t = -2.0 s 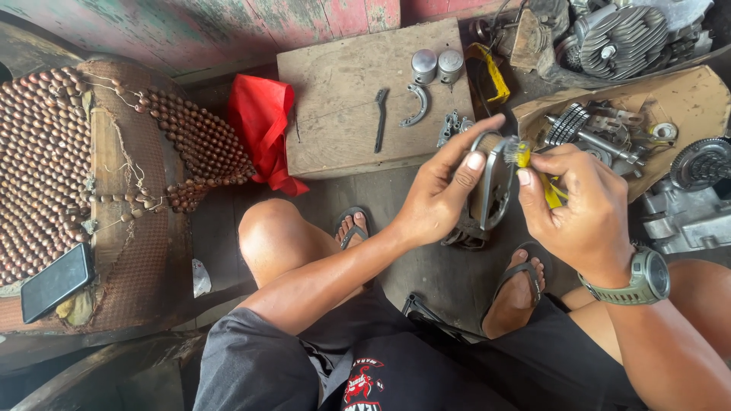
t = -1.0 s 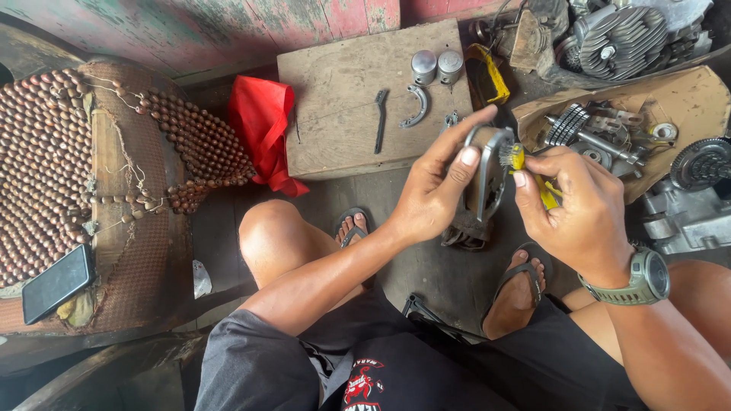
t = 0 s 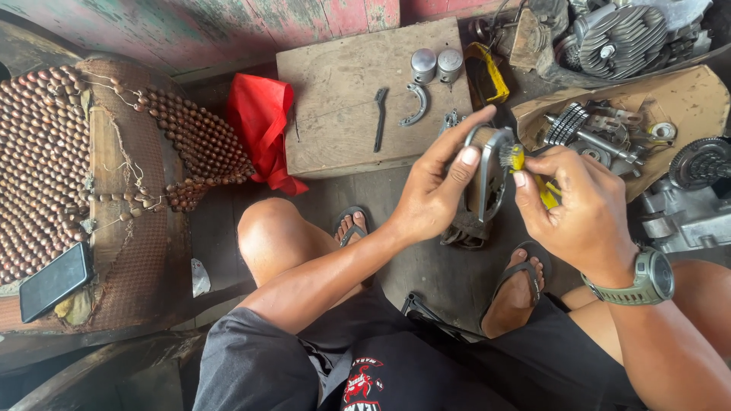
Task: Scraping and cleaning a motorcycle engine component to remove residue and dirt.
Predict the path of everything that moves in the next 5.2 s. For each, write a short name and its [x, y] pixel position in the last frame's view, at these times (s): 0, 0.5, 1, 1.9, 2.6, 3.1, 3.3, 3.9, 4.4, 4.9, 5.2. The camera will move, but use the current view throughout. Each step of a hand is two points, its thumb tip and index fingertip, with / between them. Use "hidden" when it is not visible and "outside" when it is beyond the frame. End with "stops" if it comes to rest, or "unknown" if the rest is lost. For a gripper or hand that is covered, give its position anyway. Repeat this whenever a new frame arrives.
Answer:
oval metal engine component: [487, 174] [489, 177] [490, 182] [474, 155] [388, 141] [370, 160] [384, 164] [406, 154] [425, 185] [416, 128] [423, 138]
small yellow wire brush: [532, 176] [534, 176] [538, 175] [531, 180] [500, 173] [429, 232] [416, 240] [426, 250] stops
gray-brown rag: [464, 233] [464, 233] [464, 233] [464, 233] [464, 233] [464, 233] [464, 233] [448, 181] [423, 184] [394, 202] [403, 185]
left hand: [473, 150]/[489, 111] [479, 156]/[494, 112] [481, 160]/[495, 118] [443, 127]/[464, 87] [354, 97]/[384, 109] [333, 123]/[375, 135] [354, 123]/[381, 122] [383, 110]/[414, 118] [421, 112]/[423, 104] [383, 96]/[431, 89] [407, 105]/[438, 86]
right hand: [523, 173]/[536, 165] [527, 171]/[538, 164] [528, 171]/[541, 166] [523, 179]/[532, 175] [496, 173]/[505, 170] [431, 237]/[436, 235] [414, 230]/[426, 234] [509, 161]/[508, 167] [443, 167]/[438, 159] [425, 178]/[429, 183] [430, 164]/[441, 177]

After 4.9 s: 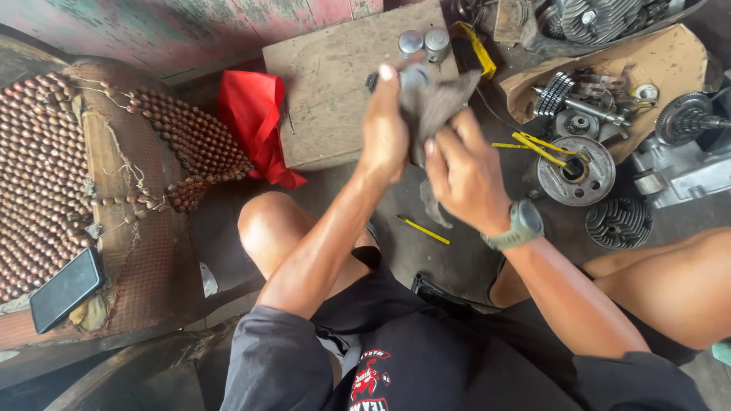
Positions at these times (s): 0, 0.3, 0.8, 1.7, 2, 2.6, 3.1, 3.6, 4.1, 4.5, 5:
oval metal engine component: [415, 97] [422, 107] [428, 102] [425, 93] [450, 116] [468, 144] [523, 98] [469, 112] [474, 114] [473, 130] [467, 107]
gray-brown rag: [439, 114] [439, 95] [444, 91] [477, 138] [496, 96] [491, 91] [573, 37] [495, 56] [490, 61] [492, 65] [473, 74]
left hand: [380, 66]/[427, 57] [405, 73]/[433, 54] [405, 73]/[438, 60] [383, 44]/[429, 30] [416, 54]/[448, 55] [454, 74]/[464, 107] [531, 123]/[508, 92] [450, 78]/[475, 67] [443, 60]/[473, 64] [457, 66]/[477, 67] [466, 68]/[474, 65]
right hand: [430, 144]/[434, 150] [434, 129]/[445, 142] [439, 133]/[451, 141] [509, 139]/[524, 161] [515, 120]/[497, 113] [478, 129]/[486, 64] [574, 73]/[556, 56] [486, 107]/[509, 57] [496, 95]/[510, 44] [496, 102]/[522, 43] [480, 114]/[491, 59]

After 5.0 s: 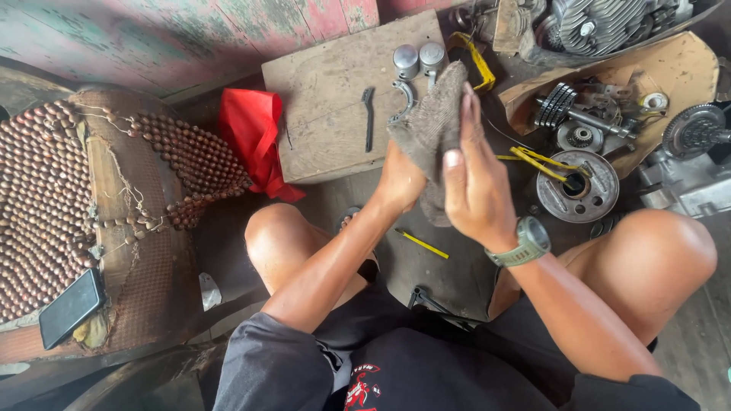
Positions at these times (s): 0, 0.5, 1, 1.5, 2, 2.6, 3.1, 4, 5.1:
oval metal engine component: [442, 143] [435, 118] [429, 94] [432, 91] hidden hidden hidden [452, 145] [425, 146]
gray-brown rag: [432, 126] [443, 121] [413, 144] [413, 143] [448, 118] [476, 139] [466, 125] [548, 103] [428, 146]
left hand: [440, 104]/[454, 96] [440, 124]/[465, 100] [413, 86]/[449, 99] [399, 93]/[449, 97] [442, 126]/[477, 127] [460, 148]/[495, 157] [448, 135]/[478, 154] [428, 111]/[475, 140] [401, 114]/[430, 150]
right hand: [454, 151]/[463, 98] [465, 140]/[468, 87] [426, 175]/[430, 122] [429, 172]/[435, 120] [472, 138]/[491, 69] [516, 125]/[491, 102] [487, 143]/[489, 97] [607, 62]/[580, 58] [439, 157]/[443, 118]

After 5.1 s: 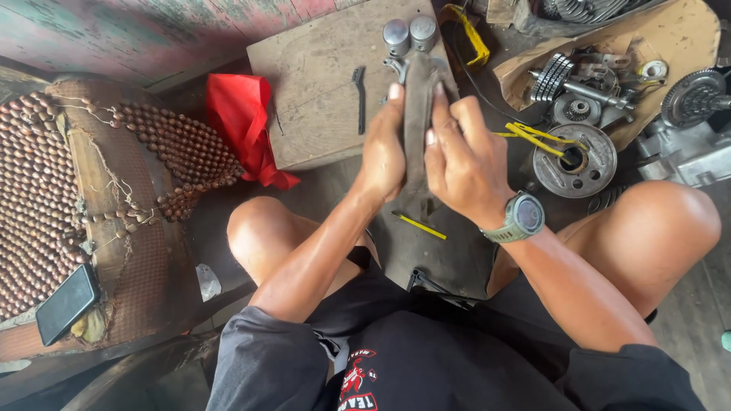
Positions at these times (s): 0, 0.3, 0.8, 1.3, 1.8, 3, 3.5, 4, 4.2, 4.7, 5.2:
oval metal engine component: [418, 120] [411, 103] [414, 103] [411, 100] [410, 98] [427, 123] [430, 112] [429, 113] [440, 123] [426, 129] [425, 116]
gray-brown rag: [420, 120] [407, 129] [411, 128] [409, 129] [409, 127] [447, 106] [441, 106] [440, 105] [460, 96] [434, 101] [438, 93]
left hand: [391, 87]/[424, 124] [381, 77]/[430, 87] [380, 77]/[414, 113] [379, 71]/[428, 96] [377, 68]/[413, 108] [408, 94]/[435, 116] [402, 91]/[434, 110] [403, 88]/[433, 107] [420, 93]/[419, 136] [410, 96]/[444, 89] [416, 102]/[438, 122]
right hand: [432, 131]/[435, 88] [425, 143]/[420, 99] [426, 164]/[419, 122] [430, 152]/[423, 119] [422, 167]/[416, 142] [456, 122]/[451, 76] [449, 143]/[443, 92] [453, 136]/[444, 81] [475, 128]/[481, 62] [452, 141]/[448, 86] [467, 128]/[462, 66]

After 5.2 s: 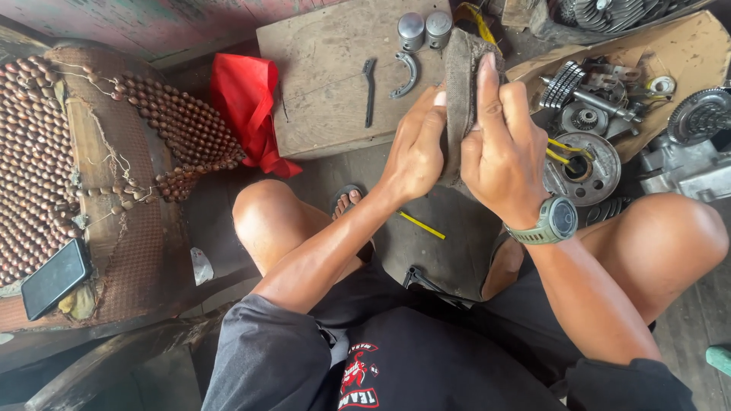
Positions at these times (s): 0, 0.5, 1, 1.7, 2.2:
oval metal engine component: [445, 111] [445, 97] [445, 81] [427, 69] [437, 74]
gray-brown rag: [461, 89] [462, 93] [439, 119] [444, 131] [471, 158]
left hand: [441, 95]/[458, 118] [447, 103]/[452, 56] [436, 81]/[429, 35] [421, 69]/[407, 33] [443, 75]/[422, 22]
right hand: [487, 127]/[490, 63] [489, 128]/[490, 68] [461, 151]/[457, 96] [476, 153]/[454, 132] [483, 114]/[482, 112]

